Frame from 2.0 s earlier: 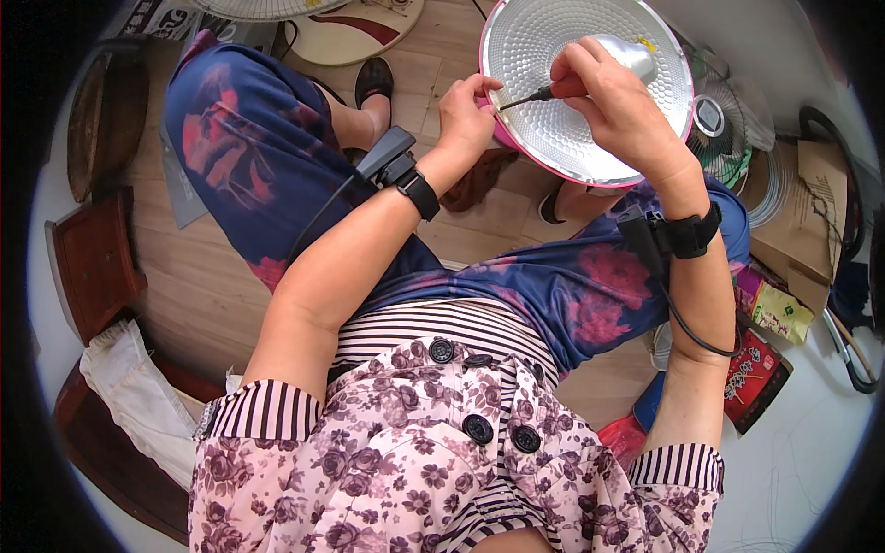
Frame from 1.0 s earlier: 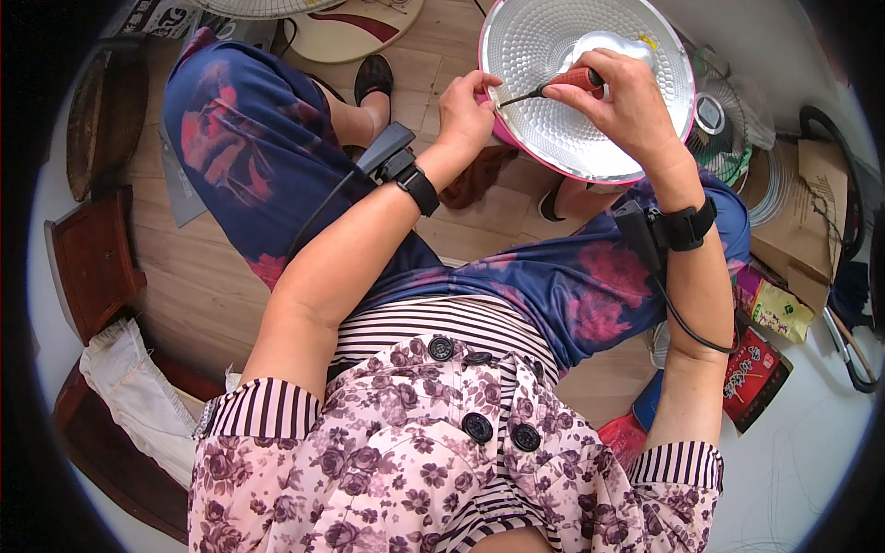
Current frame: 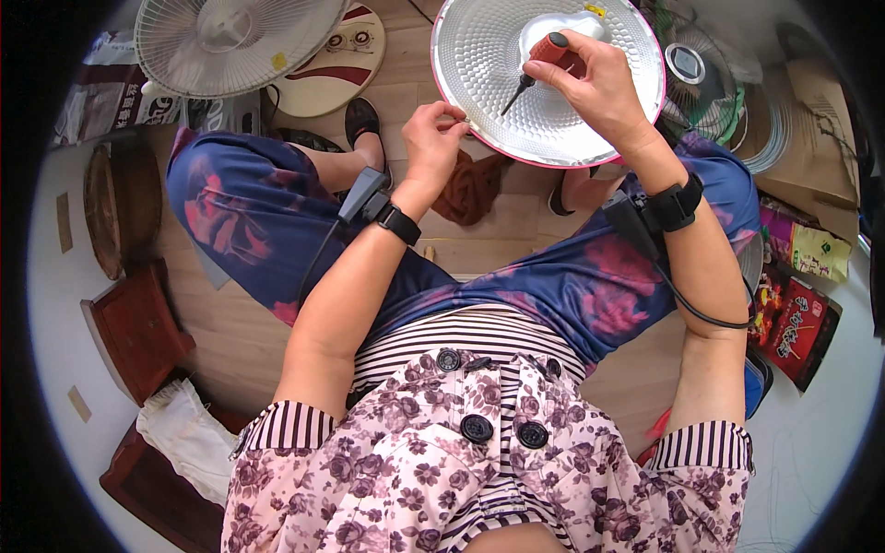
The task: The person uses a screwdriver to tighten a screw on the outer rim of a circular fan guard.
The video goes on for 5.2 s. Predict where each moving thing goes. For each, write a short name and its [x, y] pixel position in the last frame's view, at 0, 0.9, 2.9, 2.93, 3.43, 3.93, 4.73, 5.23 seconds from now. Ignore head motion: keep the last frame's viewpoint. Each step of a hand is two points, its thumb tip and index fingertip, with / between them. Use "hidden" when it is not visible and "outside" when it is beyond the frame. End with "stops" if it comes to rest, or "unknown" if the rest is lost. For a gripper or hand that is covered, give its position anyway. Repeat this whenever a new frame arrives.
red-handled screwdriver: [536, 66] [574, 69] [728, 113] [736, 117] [714, 116] [562, 136] [533, 146] [533, 147]
left hand: [465, 120]/[459, 111] [402, 92]/[405, 78] [388, 117]/[390, 117] [391, 119]/[392, 119] [364, 97]/[360, 95] [501, 128]/[503, 124] [497, 149]/[501, 143] [494, 152]/[500, 149]
right hand: [527, 63]/[538, 53] [576, 41]/[570, 45] [728, 63]/[718, 69] [734, 68]/[724, 76] [704, 62]/[699, 78] [531, 137]/[527, 115] [508, 159]/[516, 146] [513, 159]/[521, 149]

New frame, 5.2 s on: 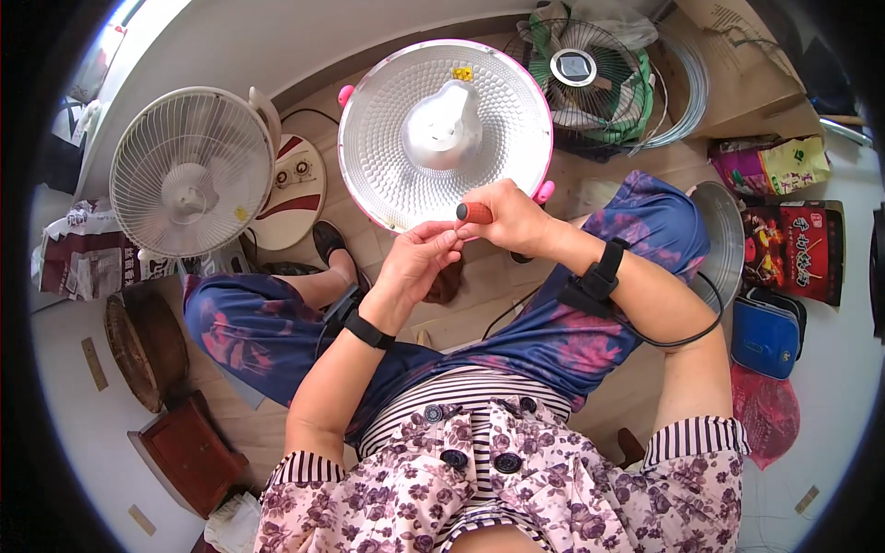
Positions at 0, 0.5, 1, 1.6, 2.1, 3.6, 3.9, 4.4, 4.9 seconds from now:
red-handled screwdriver: [476, 213] [526, 146] [555, 134] [529, 154] [495, 142] [545, 145] [547, 139] [539, 182] [547, 209]
small metal screw: hidden hidden hidden hidden hidden hidden hidden [458, 266] [459, 225]
left hand: [449, 229]/[455, 223] [423, 205]/[430, 204] [455, 226]/[459, 217] [472, 274]/[468, 278] [376, 253]/[378, 250] [383, 229]/[382, 226] [392, 240]/[392, 240] [449, 265]/[448, 265] [456, 220]/[453, 221]
right hand: [463, 229]/[466, 218] [495, 156]/[492, 156] [516, 132]/[516, 126] [497, 156]/[499, 155] [457, 143]/[459, 141] [503, 138]/[502, 131] [505, 138]/[501, 130] [508, 161]/[507, 164] [513, 195]/[522, 197]

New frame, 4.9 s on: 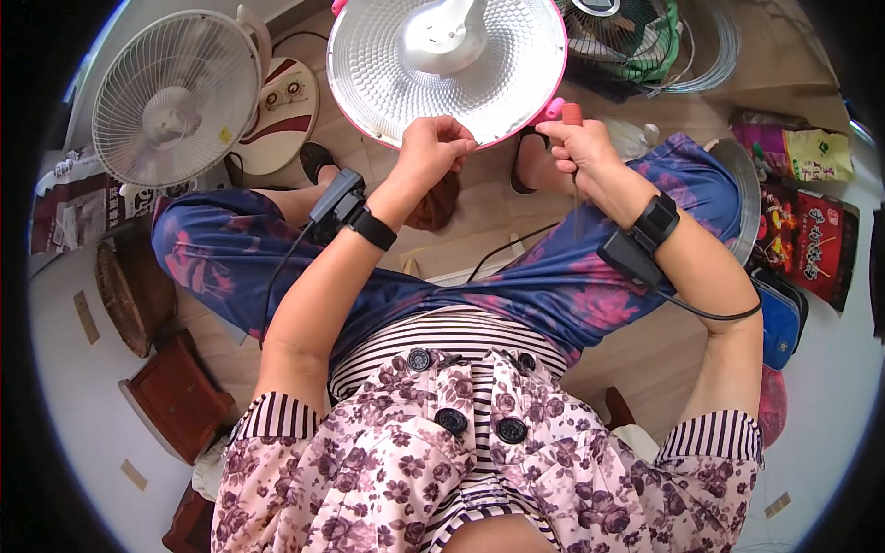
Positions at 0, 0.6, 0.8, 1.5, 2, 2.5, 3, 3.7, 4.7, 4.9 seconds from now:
red-handled screwdriver: [573, 141] [532, 144] [530, 147] [575, 145] [575, 134] [575, 129] [548, 170] [537, 171] [547, 165] [543, 167]
small metal screw: [476, 145] [495, 145] [495, 146] [485, 203] [467, 191] [471, 188] [489, 152] [494, 163] stops
left hand: [473, 139]/[470, 140] [485, 139]/[482, 137] [485, 139]/[482, 139] [479, 193]/[476, 193] [462, 188]/[460, 188] [465, 185]/[464, 186] [483, 146]/[477, 146] [490, 160]/[484, 166] [484, 162]/[486, 156] [476, 163]/[481, 159]
right hand: [537, 121]/[546, 126] [500, 139]/[511, 140] [497, 143]/[508, 143] [559, 113]/[565, 135] [554, 104]/[560, 106] [554, 105]/[558, 126] [518, 157]/[527, 161] [502, 160]/[506, 161] [511, 153]/[518, 157] [511, 155]/[519, 158]

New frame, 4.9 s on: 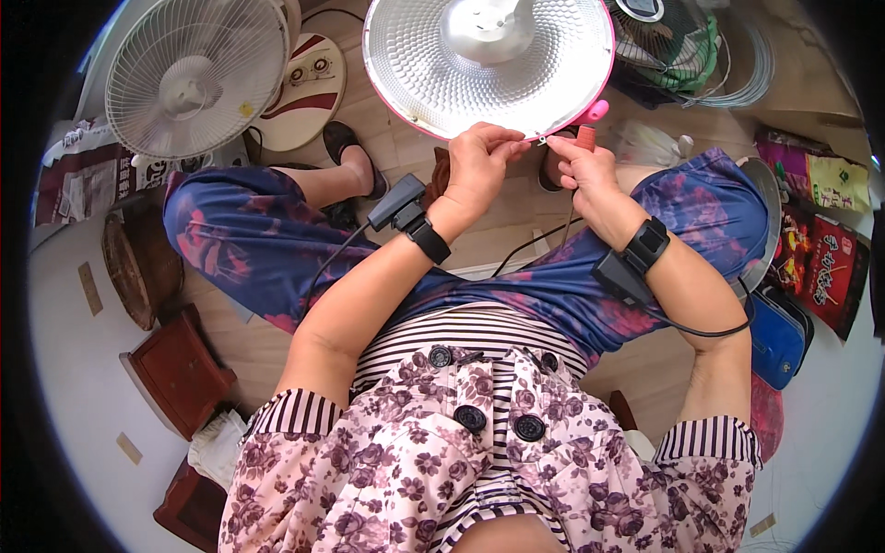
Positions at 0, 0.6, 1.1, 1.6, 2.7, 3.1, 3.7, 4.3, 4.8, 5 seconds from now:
left hand: [514, 139]/[519, 135] [508, 128]/[511, 123] [528, 134]/[528, 129] [527, 135]/[528, 129] [528, 144]/[524, 135] [529, 140]/[522, 132] stops
right hand: [550, 134]/[558, 137] [547, 133]/[557, 138] [543, 133]/[551, 138] [541, 135]/[549, 138] [542, 136]/[543, 136] [542, 137]/[545, 141] [542, 140]/[544, 145] [543, 139]/[544, 146] [560, 121]/[559, 150] [568, 109]/[574, 146]

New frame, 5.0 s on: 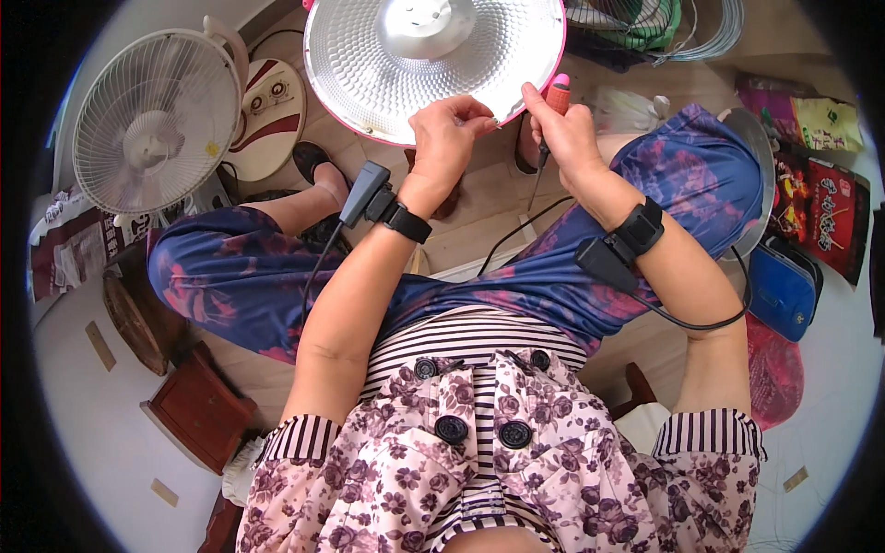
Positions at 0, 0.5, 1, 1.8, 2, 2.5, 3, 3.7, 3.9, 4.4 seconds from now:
red-handled screwdriver: [552, 122] [555, 103] [568, 82] [552, 91] [546, 93] [543, 98] [542, 100] [519, 101] [513, 102] [503, 105]
left hand: [489, 120]/[485, 115] [488, 117]/[490, 110] [495, 120]/[495, 114] [496, 120]/[495, 110] [497, 120]/[496, 111] [500, 126]/[497, 113] [505, 121]/[499, 115] stops
right hand: [522, 84]/[536, 122] [545, 69]/[543, 91] [551, 60]/[554, 72] [530, 78]/[537, 80] [525, 81]/[534, 83] [521, 88]/[531, 88] [518, 94]/[528, 88] [513, 98]/[520, 84] [505, 102]/[523, 84] [515, 105]/[512, 81]

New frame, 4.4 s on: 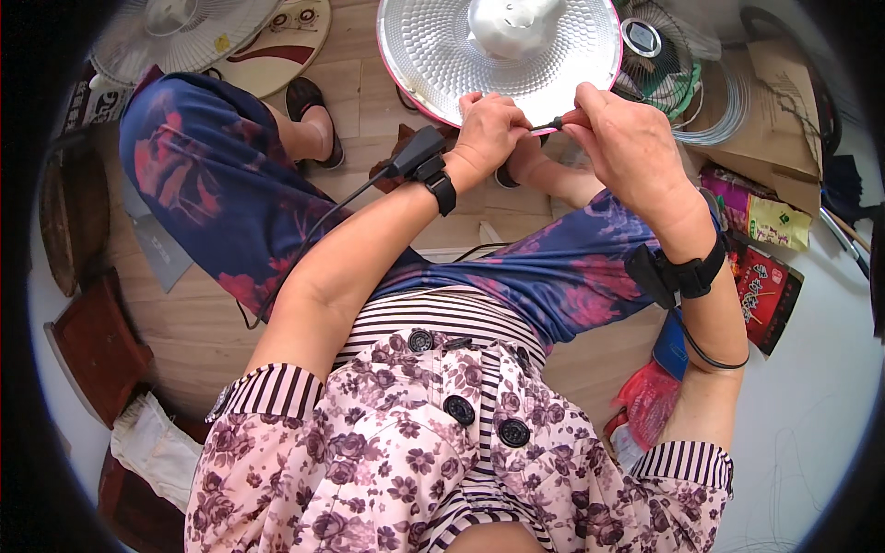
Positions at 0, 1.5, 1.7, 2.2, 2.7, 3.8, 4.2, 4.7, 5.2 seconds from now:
left hand: [523, 127]/[524, 128] [523, 127]/[523, 128] [524, 130]/[520, 124] [535, 148]/[533, 154] [524, 119]/[527, 122] [529, 118]/[531, 121] stops
right hand: [576, 126]/[584, 107] [577, 130]/[595, 123] [578, 128]/[596, 123] [581, 127]/[589, 114] [583, 123]/[574, 99] [579, 114]/[581, 91] [576, 114]/[578, 85] [570, 115]/[579, 89] [562, 120]/[571, 95]

